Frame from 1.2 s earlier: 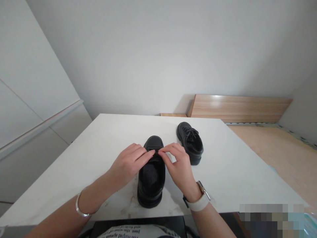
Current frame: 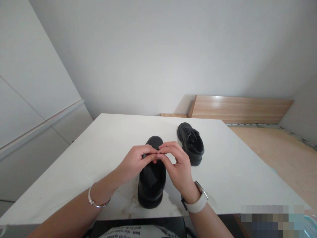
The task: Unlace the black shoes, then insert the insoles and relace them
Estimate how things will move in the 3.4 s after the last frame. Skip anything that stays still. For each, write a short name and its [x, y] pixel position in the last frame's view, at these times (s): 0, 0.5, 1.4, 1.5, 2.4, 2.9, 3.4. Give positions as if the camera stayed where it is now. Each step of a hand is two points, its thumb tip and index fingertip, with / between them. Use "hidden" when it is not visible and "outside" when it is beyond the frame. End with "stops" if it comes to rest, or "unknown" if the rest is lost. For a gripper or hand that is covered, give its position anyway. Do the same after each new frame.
black leather shoe: [152, 174] [152, 174] [152, 174] [152, 174] [152, 174] [152, 174] [152, 166]
left hand: [160, 155]/[158, 162] [158, 153]/[159, 160] [155, 156]/[161, 158] [157, 156]/[162, 157] [155, 158]/[160, 155] [147, 162]/[149, 163] [145, 152]/[154, 143]
right hand: [159, 153]/[158, 156] [162, 152]/[160, 156] [161, 153]/[158, 154] [160, 153]/[157, 153] [159, 155]/[157, 156] [162, 156]/[159, 155] [182, 171]/[178, 169]

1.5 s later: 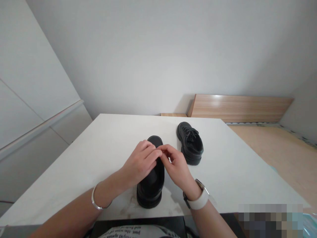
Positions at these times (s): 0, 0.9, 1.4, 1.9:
black leather shoe: [151, 174] [151, 174] [151, 174] [151, 166]
left hand: [156, 155]/[161, 157] [154, 157]/[159, 155] [146, 162]/[148, 163] [144, 152]/[153, 142]
right hand: [159, 152]/[156, 153] [158, 155]/[156, 155] [161, 155]/[158, 154] [181, 170]/[177, 168]

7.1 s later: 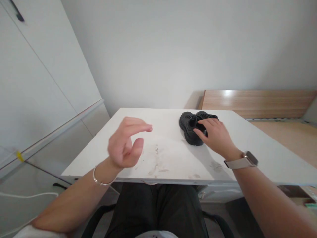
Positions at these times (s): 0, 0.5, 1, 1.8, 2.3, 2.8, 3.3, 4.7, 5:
black leather shoe: [192, 128] [170, 134] [165, 137] [169, 136] stops
black shoelace: [182, 122] [172, 125] [162, 128] [159, 128] [166, 129] [163, 130] stops
left hand: [146, 135]/[153, 127] [166, 130]/[171, 125] [160, 132]/[164, 121] [166, 127]/[168, 127] [165, 125]/[166, 126] [162, 124]/[165, 124] [161, 126]/[162, 128] [160, 122]/[161, 122] [161, 126]/[163, 126]
right hand: [196, 128]/[200, 125] [163, 140]/[166, 141] [170, 130]/[170, 120] [170, 125]/[167, 126] [178, 123]/[173, 120] [170, 129]/[168, 125] [173, 124]/[173, 126] [176, 121]/[174, 122] [172, 123]/[171, 125]

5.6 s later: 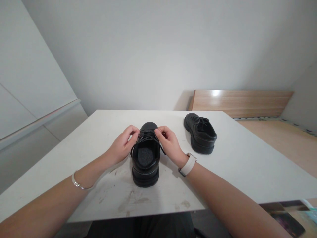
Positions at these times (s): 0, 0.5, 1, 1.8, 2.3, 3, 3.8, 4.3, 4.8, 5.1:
left hand: [139, 133]/[140, 137] [138, 135]/[136, 128] [139, 136]/[138, 135] unknown
right hand: [156, 130]/[157, 134] [158, 132]/[161, 129] [156, 132]/[159, 132] [162, 127]/[165, 129] [169, 122]/[160, 120] [155, 132]/[154, 132] [157, 131]/[158, 131] [159, 129]/[161, 128] [159, 129]/[162, 131] [156, 132]/[161, 134]

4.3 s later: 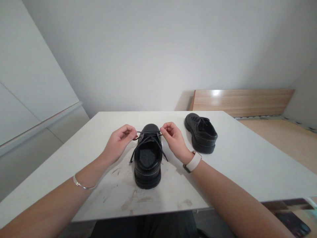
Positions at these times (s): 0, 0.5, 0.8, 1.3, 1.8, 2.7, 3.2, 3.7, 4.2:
black shoelace: [149, 136] [148, 135] [147, 133] [150, 131] [150, 132] [150, 137] [151, 136] [149, 135] [155, 133]
left hand: [138, 132]/[136, 135] [141, 138]/[138, 140] [131, 125]/[128, 131] [123, 127]/[122, 127] [119, 125]/[120, 127] [144, 134]/[143, 134] [138, 129]/[136, 127] [132, 129]/[132, 131] [135, 140]/[132, 139]
right hand: [160, 130]/[163, 129] [161, 129]/[164, 132] [158, 132]/[162, 135] [171, 119]/[170, 122] [195, 109]/[172, 107] [158, 129]/[156, 132] [161, 126]/[164, 132] [163, 136]/[166, 139] [191, 113]/[192, 116]

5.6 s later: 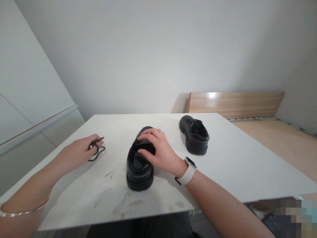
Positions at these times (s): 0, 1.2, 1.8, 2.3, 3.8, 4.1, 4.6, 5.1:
black shoelace: [97, 149] [81, 167] stops
gray insole: hidden hidden hidden hidden [128, 145] [88, 133] [69, 148] [95, 161]
left hand: [101, 145]/[101, 145] [142, 139]/[144, 138] [143, 134]/[143, 136] [143, 135]/[144, 135] [119, 133]/[124, 143] [50, 148]/[57, 153] [53, 172]/[52, 181] [79, 177]/[71, 184]
right hand: [140, 151]/[138, 141] [139, 147]/[135, 149] [141, 158]/[141, 156] [140, 166]/[141, 160] [140, 130]/[138, 131] [135, 141]/[134, 135] [135, 139]/[134, 139] [135, 145]/[134, 140]

